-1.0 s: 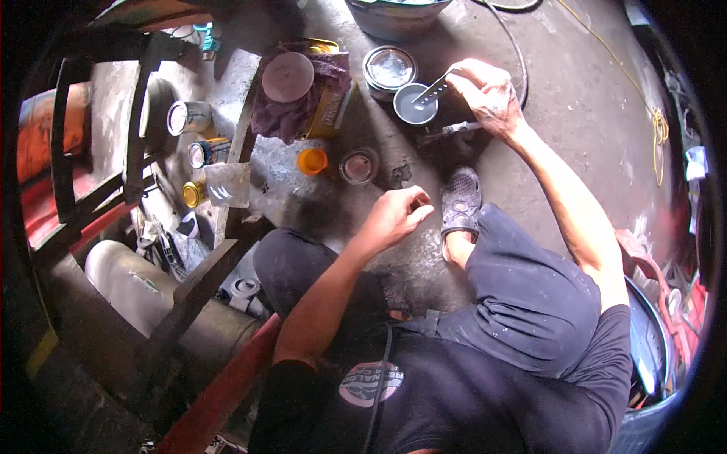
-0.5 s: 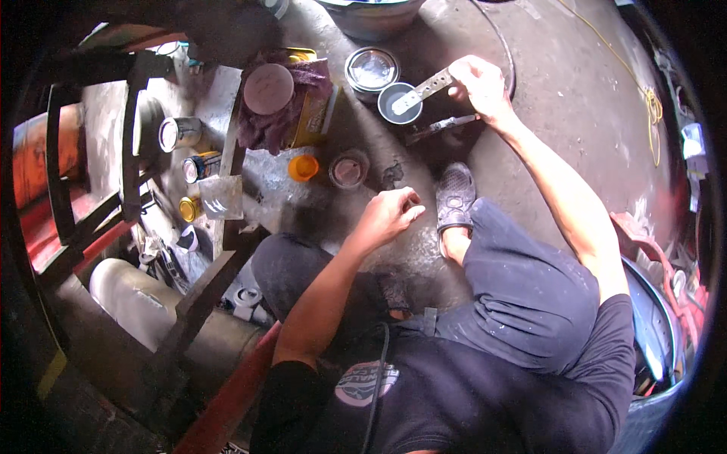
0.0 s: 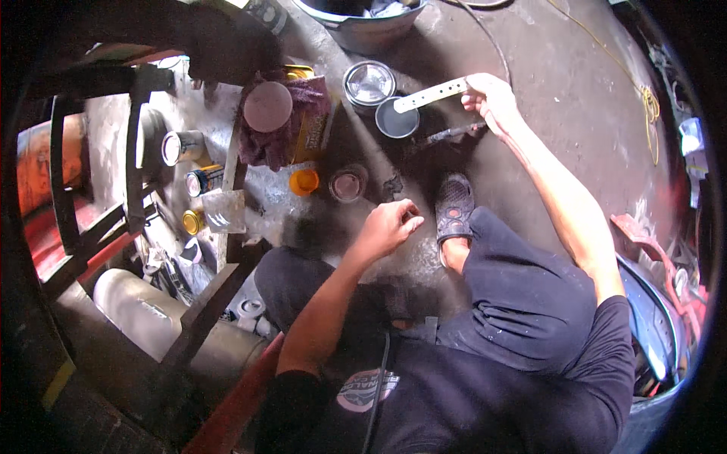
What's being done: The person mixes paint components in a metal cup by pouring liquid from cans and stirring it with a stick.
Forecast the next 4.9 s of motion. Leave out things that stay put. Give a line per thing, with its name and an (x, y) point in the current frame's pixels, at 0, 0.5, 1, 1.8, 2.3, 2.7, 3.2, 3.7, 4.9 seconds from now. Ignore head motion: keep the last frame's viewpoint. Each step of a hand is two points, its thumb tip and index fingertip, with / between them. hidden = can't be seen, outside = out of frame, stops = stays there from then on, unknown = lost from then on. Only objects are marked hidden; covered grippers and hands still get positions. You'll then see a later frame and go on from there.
perforated metal stirring stick: (432, 94) (370, 74) (374, 79) (374, 79) (374, 79) (374, 79) (374, 79) hidden hidden
spray gun with paint cup: (399, 120) (399, 120) (402, 121) (408, 132) (413, 139) (415, 138) (415, 147) (442, 103) hidden
round white plastic lid: (268, 107) (268, 107) (268, 107) (281, 116) (393, 130) (396, 131) (398, 129) (433, 58) hidden
long gray air hose: (503, 59) (503, 59) (503, 59) (520, 89) (527, 98) (536, 103) (557, 108) (628, 60) hidden
left hand: (421, 220)/(414, 215) (410, 218)/(403, 213) (386, 191)/(379, 184) (310, 133)/(269, 100) (408, 159)/(395, 117) (424, 158)/(401, 105) (423, 138)/(419, 102) (462, 88)/(469, 25) unknown
right hand: (469, 78)/(463, 77) (405, 67)/(401, 68) (461, 138)/(439, 128) (455, 160)/(441, 144) (444, 165)/(432, 149) (445, 163)/(433, 151) (443, 176)/(437, 166) (487, 140)/(459, 112) unknown

